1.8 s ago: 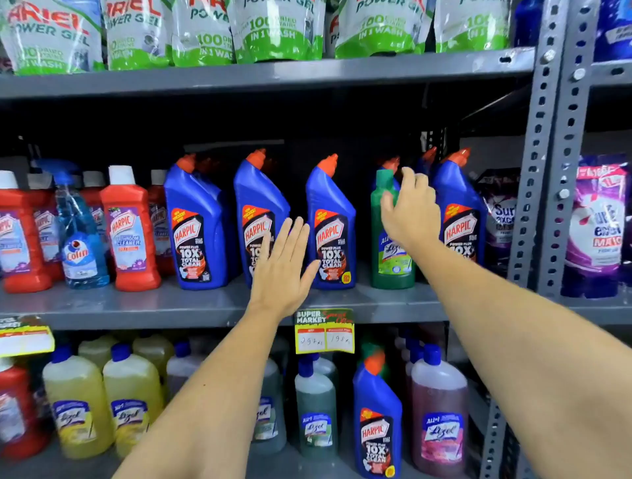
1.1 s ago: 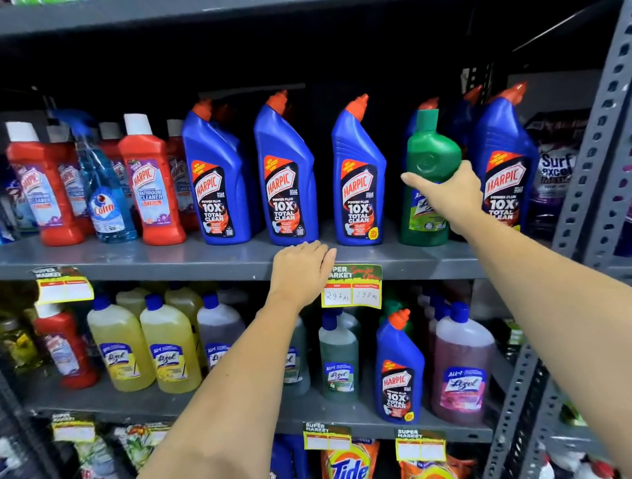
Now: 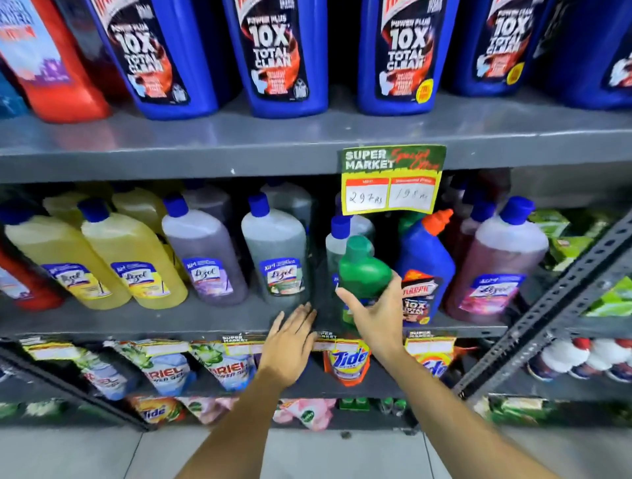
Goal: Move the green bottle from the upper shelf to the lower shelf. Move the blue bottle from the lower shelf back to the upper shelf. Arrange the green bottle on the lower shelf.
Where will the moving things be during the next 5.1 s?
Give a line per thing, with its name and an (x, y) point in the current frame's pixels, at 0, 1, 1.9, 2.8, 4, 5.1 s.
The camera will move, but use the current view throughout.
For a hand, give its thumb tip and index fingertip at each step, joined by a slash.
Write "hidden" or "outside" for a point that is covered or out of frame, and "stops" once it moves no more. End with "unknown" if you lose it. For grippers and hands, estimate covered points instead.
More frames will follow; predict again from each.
blue Harpic toilet cleaner bottle: (424, 274) (422, 274) outside outside outside (568, 9)
left hand: (313, 333)/(312, 319) (316, 332)/(311, 316) (367, 136)/(341, 130) (358, 135)/(344, 127) (359, 134)/(344, 125) (323, 337)/(319, 321)
right hand: (336, 291)/(371, 269) (406, 300)/(428, 278) outside (479, 78)/outside (469, 84)/(594, 7) (356, 314)/(398, 275)

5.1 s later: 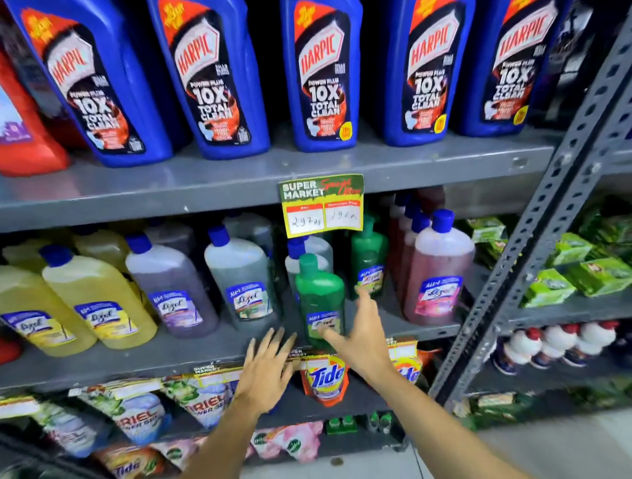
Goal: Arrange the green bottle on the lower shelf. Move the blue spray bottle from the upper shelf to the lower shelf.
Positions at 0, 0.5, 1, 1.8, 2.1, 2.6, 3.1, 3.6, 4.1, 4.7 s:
green Lizol bottle: (321, 301) (323, 299) (376, 280) (377, 281) (373, 277) (373, 277) hidden hidden hidden hidden
left hand: (293, 355)/(289, 341) (295, 360)/(292, 341) (293, 359)/(292, 340) (294, 358)/(293, 338) (276, 354)/(272, 328) (11, 317)/(2, 279) outside outside outside outside
right hand: (318, 328)/(354, 287) (302, 324)/(337, 298) (352, 307)/(387, 286) (352, 317)/(387, 293) (335, 340)/(337, 331) (91, 233)/(95, 188) outside outside outside outside

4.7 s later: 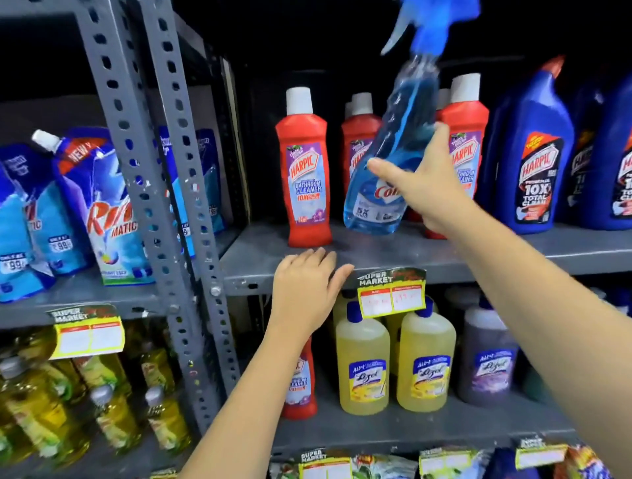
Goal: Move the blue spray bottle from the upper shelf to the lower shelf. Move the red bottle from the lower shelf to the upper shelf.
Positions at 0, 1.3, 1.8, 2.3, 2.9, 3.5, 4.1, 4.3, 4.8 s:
blue Colin spray bottle: (397, 138) (375, 378) (365, 385) stops
red Harpic bathroom cleaner bottle: (300, 383) (300, 383) (300, 383) (294, 364) (357, 286) (380, 171) (377, 170) stops
left hand: (344, 263)/(328, 258) (306, 472)/(298, 440) (306, 470)/(297, 438) (304, 475)/(297, 439) (303, 385)/(304, 356) (317, 286)/(306, 261) stops
right hand: (370, 164)/(407, 136) (366, 421)/(386, 385) (334, 408)/(346, 380) (290, 388)/(307, 360) (345, 338)/(355, 309) (380, 187)/(390, 173) (368, 220)/(383, 194) (364, 214)/(402, 191) (352, 225)/(388, 197)

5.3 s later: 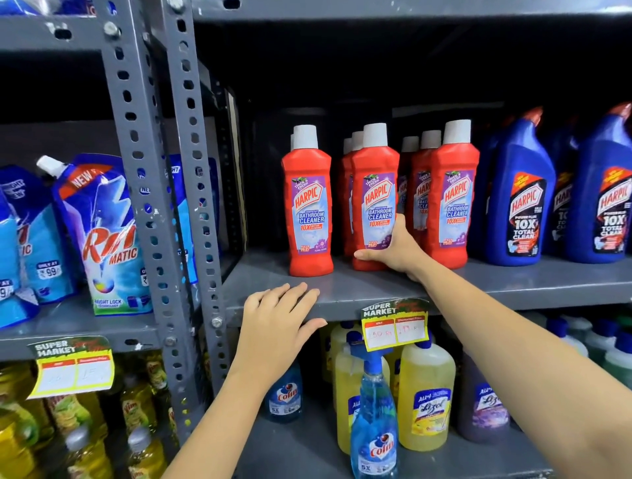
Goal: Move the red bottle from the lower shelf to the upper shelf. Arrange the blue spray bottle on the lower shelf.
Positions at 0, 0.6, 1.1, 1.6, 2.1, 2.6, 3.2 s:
blue Colin spray bottle: (374, 425) (374, 425) (374, 425) (326, 419) (286, 402) stops
red Harpic bathroom cleaner bottle: (374, 201) (372, 224) stops
left hand: (320, 315)/(309, 291) (310, 365)/(303, 325) outside outside outside outside outside
right hand: (356, 256)/(382, 224) (449, 240)/(467, 232) (381, 425)/(395, 394) (326, 455)/(341, 422) (289, 431)/(304, 407) stops

